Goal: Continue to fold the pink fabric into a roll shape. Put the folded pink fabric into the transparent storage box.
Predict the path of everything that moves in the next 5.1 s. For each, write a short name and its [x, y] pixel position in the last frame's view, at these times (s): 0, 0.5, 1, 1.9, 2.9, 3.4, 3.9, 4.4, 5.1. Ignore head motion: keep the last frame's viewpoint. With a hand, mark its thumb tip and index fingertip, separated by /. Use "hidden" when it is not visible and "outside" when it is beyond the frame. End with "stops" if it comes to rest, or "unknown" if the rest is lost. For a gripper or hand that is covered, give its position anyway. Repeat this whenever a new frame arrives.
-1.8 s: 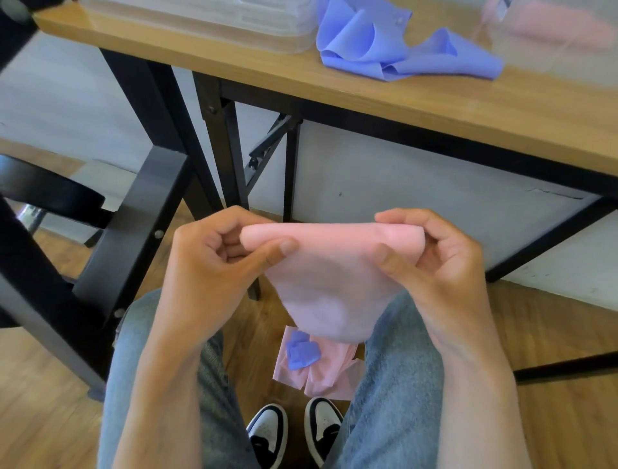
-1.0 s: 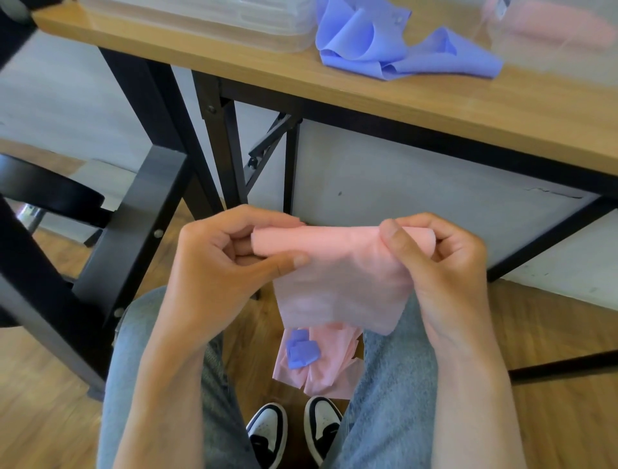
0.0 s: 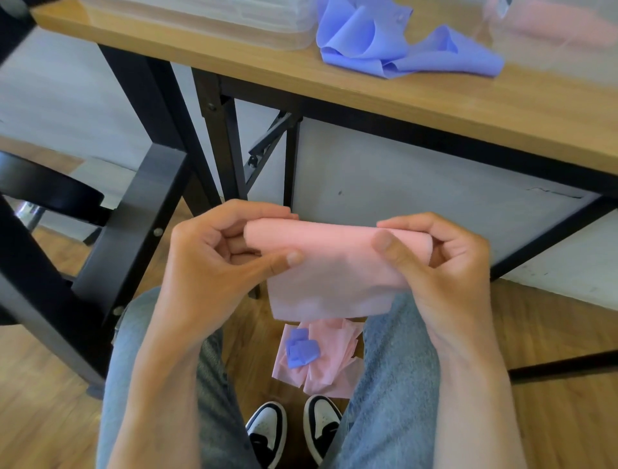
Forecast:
pink fabric strip: [337, 251] [335, 254] [335, 251] [332, 248] [342, 257] [340, 246] [393, 223] outside outside
left hand: [293, 249]/[287, 214] [290, 241]/[285, 217] [292, 243]/[286, 213] [289, 241]/[280, 214] [293, 247]/[287, 232] [295, 243]/[288, 225] [355, 231]/[345, 186] [523, 112]/[539, 95] outside
right hand: [375, 236]/[382, 228] [370, 242]/[377, 225] [370, 245]/[379, 230] [362, 259]/[373, 228] [370, 256]/[376, 241] [368, 260]/[379, 229] [414, 241]/[431, 209] outside outside

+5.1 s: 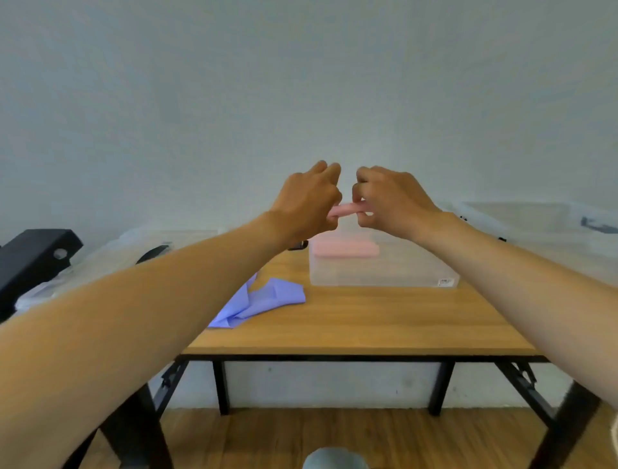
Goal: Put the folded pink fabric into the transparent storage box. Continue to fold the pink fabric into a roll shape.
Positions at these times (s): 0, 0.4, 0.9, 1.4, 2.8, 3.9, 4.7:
pink fabric strip: [348, 209] [357, 229] [346, 242] [345, 237] [322, 273] hidden hidden
left hand: [332, 210]/[325, 210] [355, 228]/[348, 226] [338, 239]/[331, 244] [329, 241]/[321, 244] [250, 335]/[250, 325] outside outside
right hand: [361, 209]/[366, 208] [356, 233]/[369, 225] [355, 240]/[357, 246] [347, 260]/[359, 258] [260, 329]/[261, 336] outside outside

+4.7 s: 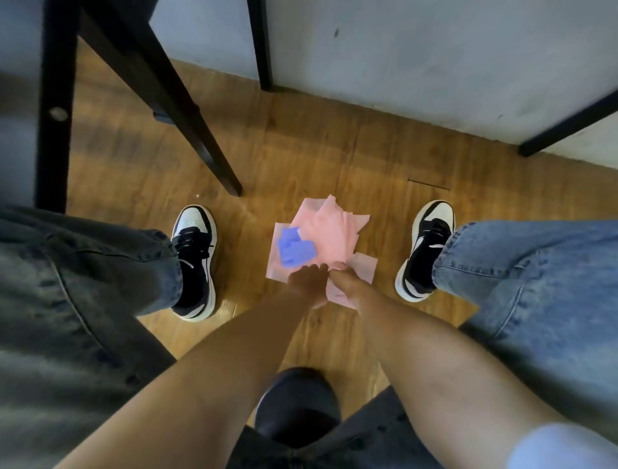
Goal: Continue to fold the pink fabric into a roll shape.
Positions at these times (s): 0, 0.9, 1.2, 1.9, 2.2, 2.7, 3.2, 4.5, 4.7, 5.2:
pink fabric strip: [331, 237] [333, 225] [333, 195] [320, 157] [324, 143] [314, 114] [322, 104] [323, 105] [325, 102] [331, 83]
left hand: [328, 283]/[326, 271] [325, 209]/[320, 187] [309, 184]/[315, 174] [303, 126]/[298, 112] [262, 99]/[260, 66] [234, 33]/[246, 46] [223, 8]/outside [224, 53]/outside [210, 18]/outside outside
right hand: [327, 268]/[330, 270] [344, 214]/[340, 210] [362, 173]/[353, 185] [339, 119]/[349, 117] [368, 107]/[383, 86] [397, 42]/[397, 42] [420, 7]/[408, 24] [425, 48]/outside [433, 22]/outside outside

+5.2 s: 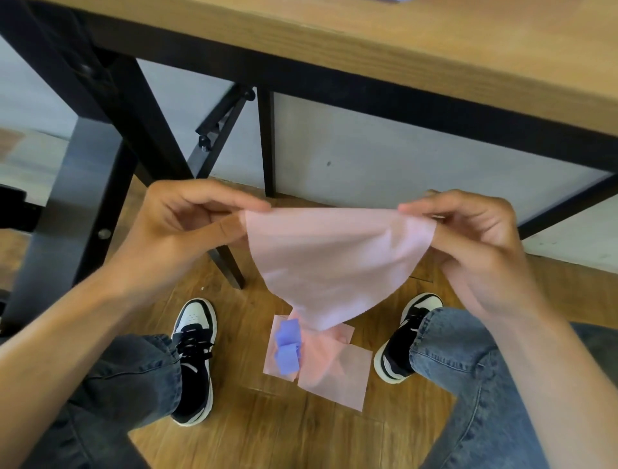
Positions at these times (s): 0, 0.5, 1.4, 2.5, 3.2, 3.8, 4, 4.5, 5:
pink fabric strip: [333, 251] [331, 256] [326, 250] [329, 248] [330, 249] [327, 254] [330, 256] [332, 262] [337, 273]
left hand: [253, 217]/[267, 201] [265, 242]/[266, 213] [271, 217]/[270, 204] [265, 217]/[267, 199] [269, 227]/[269, 191] [274, 216]/[280, 196] [279, 231]/[285, 206] [281, 225]/[283, 215] [289, 245]/[299, 227]
right hand: [400, 226]/[404, 213] [395, 239]/[390, 225] [399, 213]/[396, 208] [403, 212]/[398, 210] [399, 222]/[396, 219] [395, 240]/[390, 214] [390, 237]/[390, 227] [379, 258]/[376, 230] [381, 248]/[370, 235]

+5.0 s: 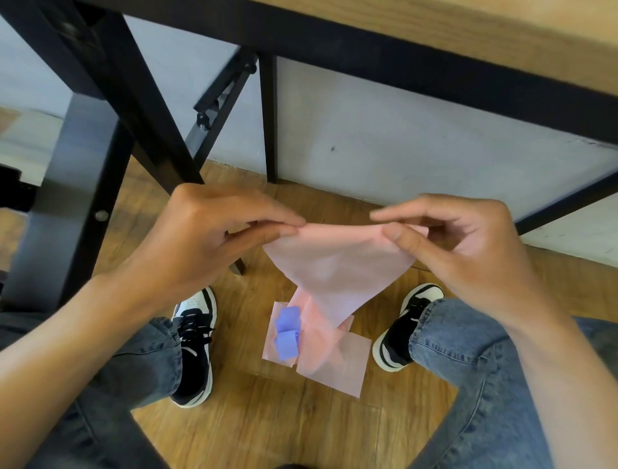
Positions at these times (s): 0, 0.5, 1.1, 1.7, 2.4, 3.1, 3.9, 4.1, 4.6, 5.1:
pink fabric strip: [340, 259] [330, 266] [336, 277] [331, 286] [324, 286] [333, 255] [336, 246] [328, 242] [335, 242] [334, 241]
left hand: [290, 229]/[301, 210] [294, 234]/[290, 224] [324, 245]/[317, 239] [299, 272]/[308, 255] [328, 279]/[323, 249] [296, 216]/[302, 212] [291, 217]/[294, 192] [288, 206]/[291, 192] [290, 212]/[293, 186] [288, 211]/[290, 181]
right hand: [387, 234]/[375, 220] [373, 247]/[377, 243] [345, 256]/[346, 249] [338, 283]/[346, 272] [328, 267]/[328, 263] [369, 248]/[372, 220] [394, 217]/[386, 212] [387, 233]/[387, 213] [399, 225]/[395, 211] [405, 217]/[397, 207]

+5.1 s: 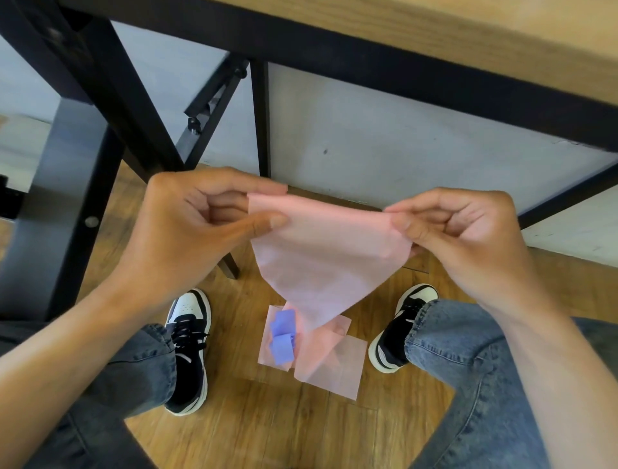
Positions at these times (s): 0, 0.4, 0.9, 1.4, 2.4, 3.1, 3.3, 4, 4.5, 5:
left hand: [280, 215]/[281, 185] [273, 209]/[276, 191] [278, 208]/[277, 190] [277, 209]/[278, 190] [265, 187]/[270, 161] [269, 192]/[271, 165] [273, 209]/[272, 170] [273, 217]/[273, 178] [269, 198]/[274, 168] [272, 202]/[271, 184]
right hand: [396, 219]/[389, 209] [382, 234]/[384, 210] [384, 243]/[380, 210] [383, 236]/[377, 210] [395, 218]/[393, 193] [400, 215]/[395, 193] [396, 223]/[396, 195] [394, 224]/[394, 206] [393, 224]/[395, 202] [392, 226]/[391, 196]

